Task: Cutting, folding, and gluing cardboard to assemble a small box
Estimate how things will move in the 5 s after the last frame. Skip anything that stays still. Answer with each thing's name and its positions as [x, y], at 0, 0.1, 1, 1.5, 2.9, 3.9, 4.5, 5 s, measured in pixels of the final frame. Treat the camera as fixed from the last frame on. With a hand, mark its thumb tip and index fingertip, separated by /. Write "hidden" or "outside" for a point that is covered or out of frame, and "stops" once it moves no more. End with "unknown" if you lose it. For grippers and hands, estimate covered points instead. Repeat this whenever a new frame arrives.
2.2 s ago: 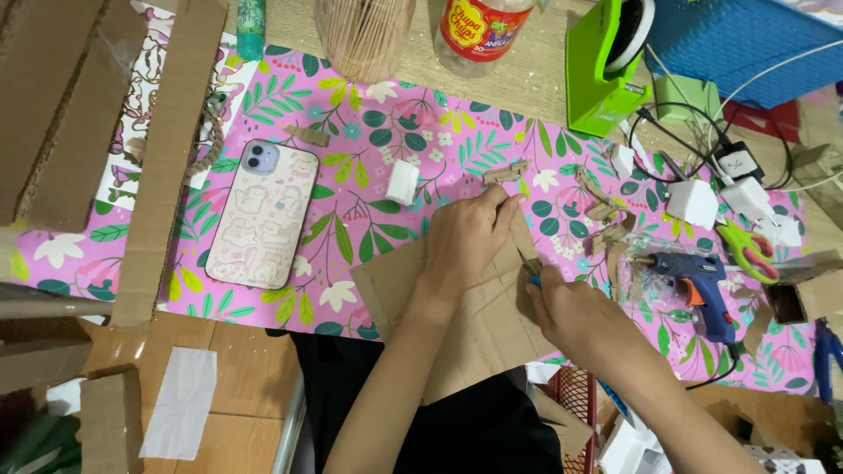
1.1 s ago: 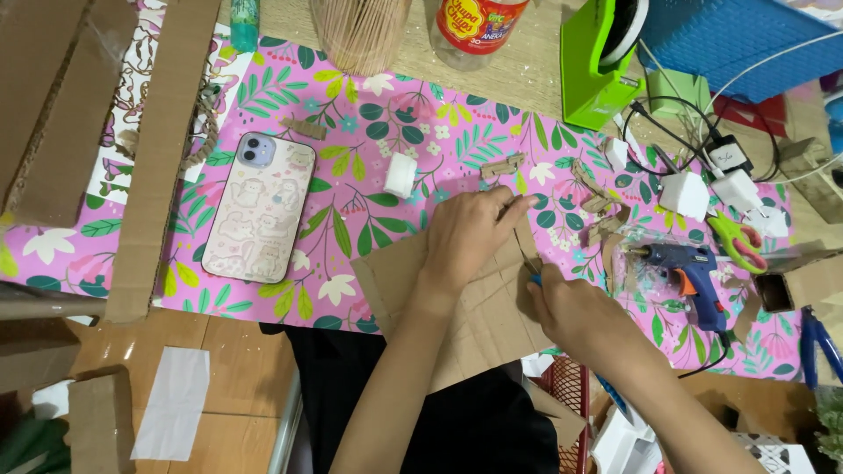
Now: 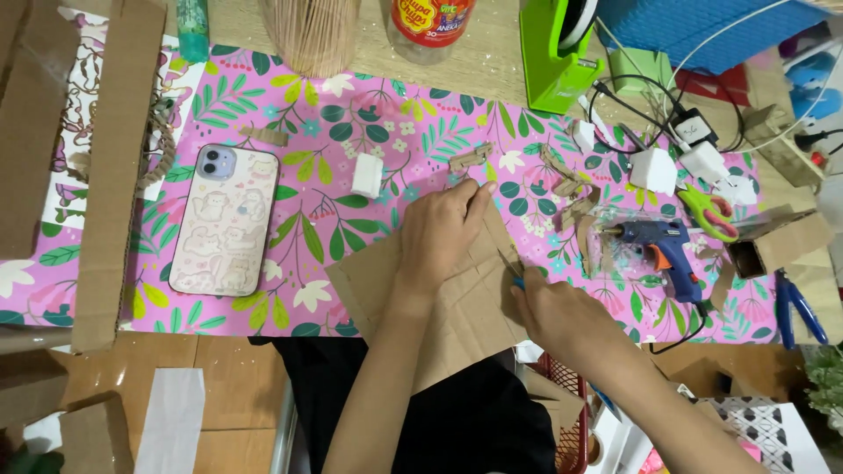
creased brown cardboard sheet: [441, 303] [440, 304] [441, 296] [437, 298] [419, 337] [433, 315] [484, 326] [516, 343]
blue and white utility knife: [522, 283] [520, 281] [621, 345] [576, 229] [533, 223] stops
thin cardboard offcut strip: hidden hidden [506, 238] [519, 185] [526, 171] stops
left hand: [491, 189]/[471, 214] [489, 188]/[469, 213] [465, 174]/[446, 208] [452, 166]/[454, 174] [447, 213]/[453, 186] [444, 329]/[389, 277] [493, 362]/[421, 299] [538, 361]/[517, 310]
right hand: [517, 297]/[532, 300] [516, 293]/[531, 297] [595, 331]/[606, 350] [539, 243]/[548, 208] [473, 262]/[462, 288] [482, 301]/[480, 262] [522, 327]/[510, 272] [544, 343]/[523, 304]

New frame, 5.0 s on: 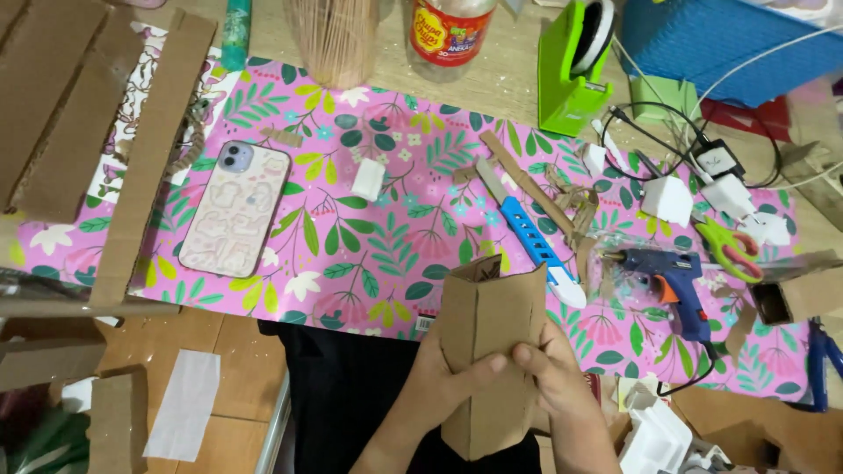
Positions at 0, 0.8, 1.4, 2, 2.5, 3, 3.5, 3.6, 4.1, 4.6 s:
creased brown cardboard sheet: [493, 345] [465, 316] [463, 322] [471, 339] [463, 345] [452, 345] [408, 343] [403, 338] [405, 328] [417, 324]
left hand: [502, 357]/[493, 310] [455, 302]/[454, 276] [457, 309]/[449, 277] [489, 393]/[432, 281] [483, 417]/[458, 313] [439, 403]/[435, 312] [368, 331]/[408, 291] [382, 367]/[399, 274] [382, 336]/[394, 280] [403, 338]/[400, 269]
right hand: [524, 350]/[512, 312] [691, 316]/[712, 308] [705, 308]/[710, 308] [521, 346]/[499, 278] [499, 354]/[476, 289] [492, 363]/[468, 315] [423, 382]/[413, 339] [420, 375]/[409, 328] [444, 361]/[442, 278] [434, 320]/[437, 266]

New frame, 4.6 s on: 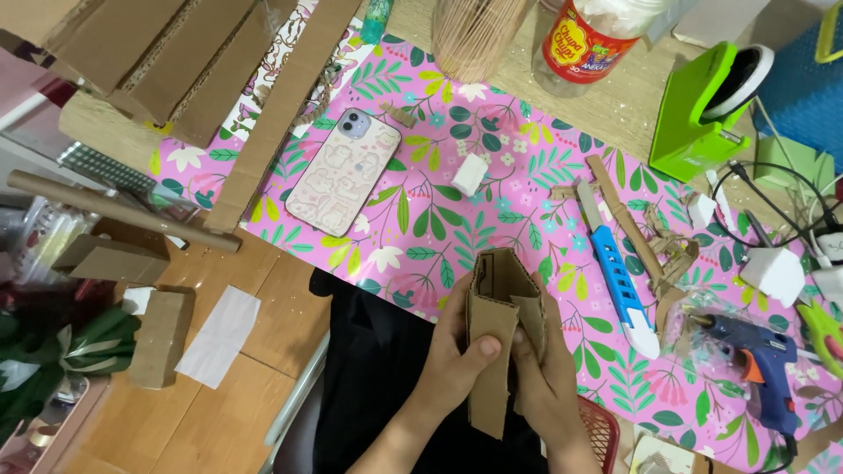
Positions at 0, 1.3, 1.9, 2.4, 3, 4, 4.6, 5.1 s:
creased brown cardboard sheet: [501, 329] [503, 335] [433, 301] [454, 311] [468, 320] [506, 273] [507, 271] [514, 271]
left hand: [497, 339]/[493, 270] [514, 340]/[484, 272] [385, 275]/[391, 242] [405, 319]/[404, 265] [450, 370]/[357, 292] [428, 269]/[450, 249] [442, 269]/[459, 253] [456, 280]/[466, 263]
right hand: [518, 330]/[529, 277] [547, 348]/[518, 294] [545, 342]/[525, 332] [548, 335]/[533, 349] [558, 332]/[538, 343] [552, 333]/[553, 334] [573, 337]/[575, 325] [576, 326]/[581, 300]

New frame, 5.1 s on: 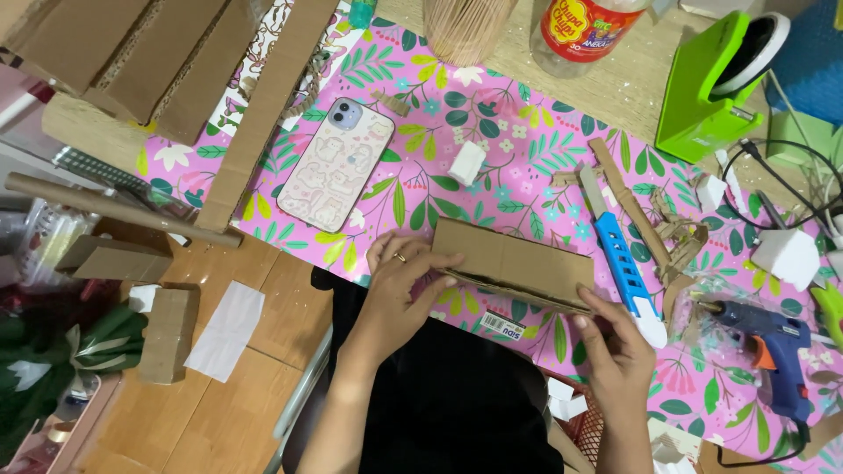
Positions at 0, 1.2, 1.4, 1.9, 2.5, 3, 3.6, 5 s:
creased brown cardboard sheet: [514, 267] [514, 287] [514, 290] [520, 296] [511, 292] [512, 285] [521, 292] [520, 290]
left hand: [453, 279]/[462, 261] [478, 315]/[485, 301] [479, 320]/[487, 306] [485, 326]/[504, 307] [479, 319]/[489, 306] [463, 315]/[457, 255] [529, 333]/[530, 259] [534, 325]/[531, 263]
right hand: [579, 321]/[584, 294] [586, 336]/[586, 306] [573, 343]/[575, 316] [583, 338]/[585, 317] [569, 341]/[570, 319] [562, 339]/[564, 317] [562, 342]/[563, 322] [612, 274]/[577, 256]

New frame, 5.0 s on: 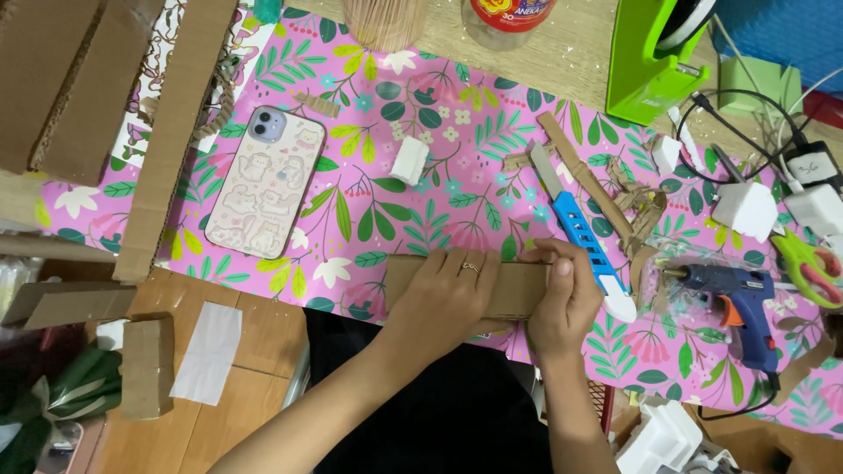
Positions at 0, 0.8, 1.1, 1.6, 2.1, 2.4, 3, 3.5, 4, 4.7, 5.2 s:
creased brown cardboard sheet: [481, 287] [478, 282] [476, 282] [466, 282] [464, 279] [461, 279] [461, 290] [458, 293] [451, 297] [450, 307] [447, 313]
left hand: [501, 318]/[489, 256] [512, 311]/[492, 252] [506, 300]/[493, 250] [503, 304]/[494, 249] [506, 303]/[491, 251] [498, 299]/[491, 248] [464, 326]/[452, 263] [461, 326]/[448, 265] [430, 332]/[407, 275] [435, 348]/[400, 274] [435, 349]/[408, 289]
right hand: [568, 262]/[533, 244] [562, 262]/[545, 238] [546, 264]/[535, 239] [528, 239]/[515, 227] [528, 239]/[512, 236] [523, 236]/[511, 237] [516, 236]/[504, 242] [517, 236]/[502, 243] [517, 238]/[503, 245] [516, 245]/[498, 257] [516, 256]/[497, 265]

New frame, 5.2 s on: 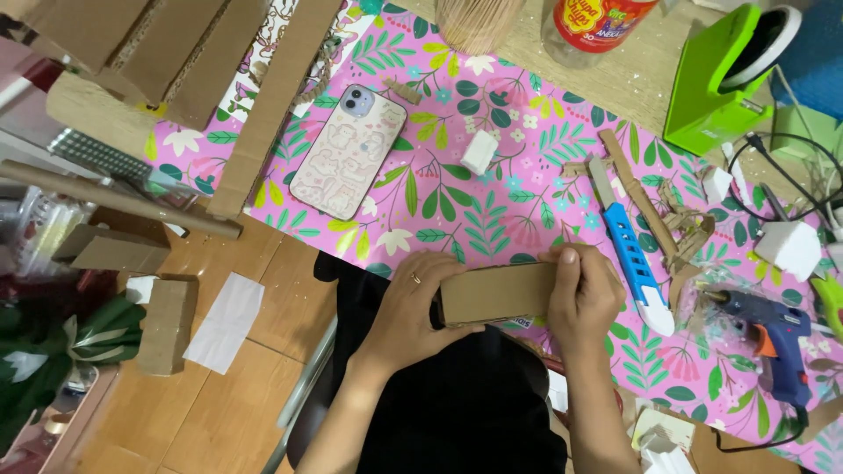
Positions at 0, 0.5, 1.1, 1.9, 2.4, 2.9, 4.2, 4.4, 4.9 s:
creased brown cardboard sheet: [498, 294] [496, 361] outside [579, 404] [606, 356] [603, 330] [581, 266] [576, 264] [574, 270]
left hand: [480, 326]/[466, 265] [496, 407]/[464, 317] outside [577, 421]/[557, 323] [560, 341]/[575, 281] [598, 311]/[583, 243] [552, 236]/[545, 206] [541, 235]/[544, 212] [543, 236]/[541, 206]
right hand: [573, 248]/[549, 257] [561, 345]/[531, 324] outside/[518, 399] [552, 419]/[645, 349] [639, 386]/[668, 352] [652, 346]/[672, 320] [658, 228]/[638, 257] [655, 249]/[648, 284] [639, 259]/[650, 301]

